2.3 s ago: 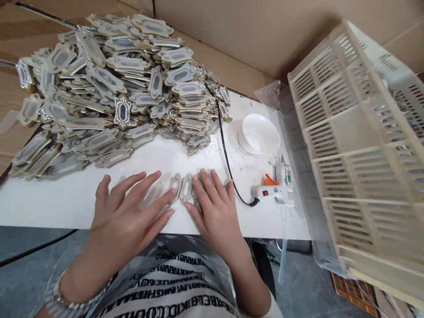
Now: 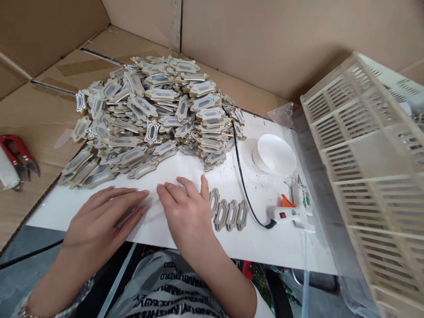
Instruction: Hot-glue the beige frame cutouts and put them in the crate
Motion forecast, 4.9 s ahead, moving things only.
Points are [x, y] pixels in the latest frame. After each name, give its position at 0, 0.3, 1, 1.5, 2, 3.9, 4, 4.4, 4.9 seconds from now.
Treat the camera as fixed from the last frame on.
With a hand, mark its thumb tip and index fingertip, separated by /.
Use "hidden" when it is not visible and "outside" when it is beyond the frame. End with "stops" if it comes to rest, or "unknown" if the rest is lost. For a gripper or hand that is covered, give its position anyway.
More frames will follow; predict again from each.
bunch of translucent plastic inserts: [147, 200] [143, 200] [132, 197] [166, 208] [173, 202] hidden [170, 205] [199, 223] [204, 221]
left hand: [141, 208]/[148, 193] [136, 202]/[143, 194] [129, 197]/[116, 177] [163, 203]/[160, 196] [176, 204]/[171, 196] unknown
right hand: [161, 197]/[156, 189] [159, 195]/[156, 196] [162, 191]/[151, 191] [168, 198]/[168, 198] [176, 198]/[175, 189] [215, 212]/[203, 203] [220, 215]/[208, 206] [204, 221]/[196, 226] [221, 214]/[214, 217]

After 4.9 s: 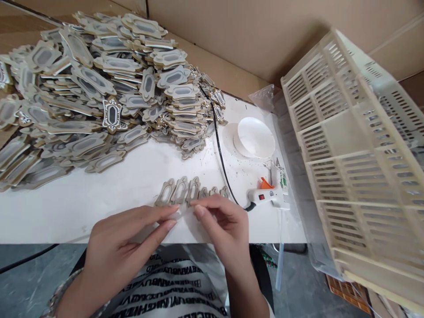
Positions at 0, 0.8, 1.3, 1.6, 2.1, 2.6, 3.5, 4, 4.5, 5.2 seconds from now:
bunch of translucent plastic inserts: [180, 214] [153, 203] [179, 219] [186, 227] [174, 215] [174, 215] [176, 220] [157, 208] [139, 196] hidden
left hand: [172, 219]/[178, 210] [145, 204]/[149, 196] [169, 227]/[166, 214] [181, 233]/[179, 221] [161, 219]/[164, 208] [166, 221]/[165, 208] [168, 224]/[168, 216] unknown
right hand: [197, 204]/[189, 209] [200, 193]/[190, 197] [189, 218]/[183, 215] [195, 222]/[190, 231] [211, 204]/[204, 207] [206, 207]/[201, 200] [230, 208]/[223, 211] [224, 205]/[217, 207] [218, 205]/[212, 205] [225, 208]/[217, 204]

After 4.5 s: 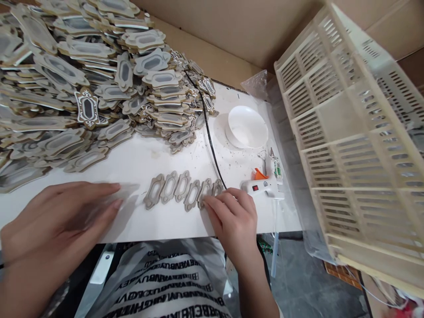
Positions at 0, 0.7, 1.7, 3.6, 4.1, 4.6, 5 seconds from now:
left hand: [121, 202]/[121, 187] [125, 191]/[135, 179] [129, 182]/[126, 184] unknown
right hand: [209, 199]/[203, 199] [216, 202]/[209, 198] [222, 204]/[215, 198] [219, 196]/[213, 195] [262, 211]/[251, 210] [260, 239]/[255, 238] [254, 246]/[248, 246]

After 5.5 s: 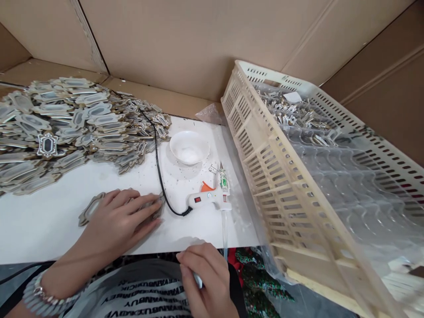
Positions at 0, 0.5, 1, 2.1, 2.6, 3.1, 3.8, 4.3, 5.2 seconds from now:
white hot glue gun with orange trigger: [212, 197] [212, 197] [212, 197] [222, 193] [227, 199] [238, 192] [237, 200] [233, 190] [206, 169]
beige frame cutout: [91, 209] [91, 209] [91, 209] [91, 209] [91, 209] [91, 209] [91, 209] [118, 193] [140, 163]
left hand: [157, 213]/[162, 206] [156, 211]/[159, 197] [156, 211]/[157, 198] [199, 203]/[195, 200] [195, 214]/[195, 207] [86, 219]/[93, 183] [86, 217]/[104, 191] [118, 203]/[119, 173] [143, 165]/[144, 154]
right hand: [187, 265]/[174, 261] [192, 264]/[180, 262] [192, 265]/[179, 260] [179, 263]/[173, 261] [203, 194]/[202, 177] [205, 193]/[209, 177] [206, 195]/[214, 181] [193, 186]/[204, 179] [167, 175]/[170, 172]

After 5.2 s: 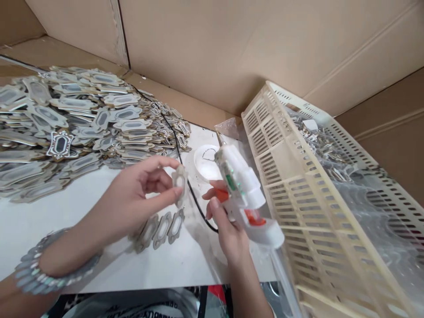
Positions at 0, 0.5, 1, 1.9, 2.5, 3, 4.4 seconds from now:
white hot glue gun with orange trigger: [242, 196] [209, 215] [207, 215] [213, 212] [222, 213] [203, 223] [211, 217]
beige frame cutout: [180, 185] [159, 169] [160, 171] [160, 173] [148, 162] stops
left hand: [183, 188]/[179, 171] [165, 171]/[160, 152] [164, 174]/[161, 155] [165, 174]/[164, 157] [148, 159]/[147, 147] [149, 161]/[148, 148] [151, 161]/[148, 145]
right hand: [203, 199]/[203, 194] [194, 212]/[186, 212] [192, 215]/[185, 213] [197, 212]/[191, 210] [202, 213]/[200, 213] [194, 224]/[192, 232] [194, 220]/[204, 230]

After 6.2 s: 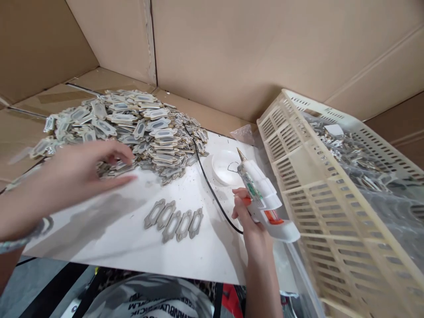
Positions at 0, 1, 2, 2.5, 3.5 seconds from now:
white hot glue gun with orange trigger: [261, 199] [255, 203] [225, 223] [223, 219] [229, 213]
beige frame cutout: [154, 213] [152, 203] [178, 168] stops
right hand: [235, 195]/[232, 198] [229, 198]/[226, 204] [216, 214]/[211, 224] [216, 215]/[211, 222] [217, 210]/[216, 220]

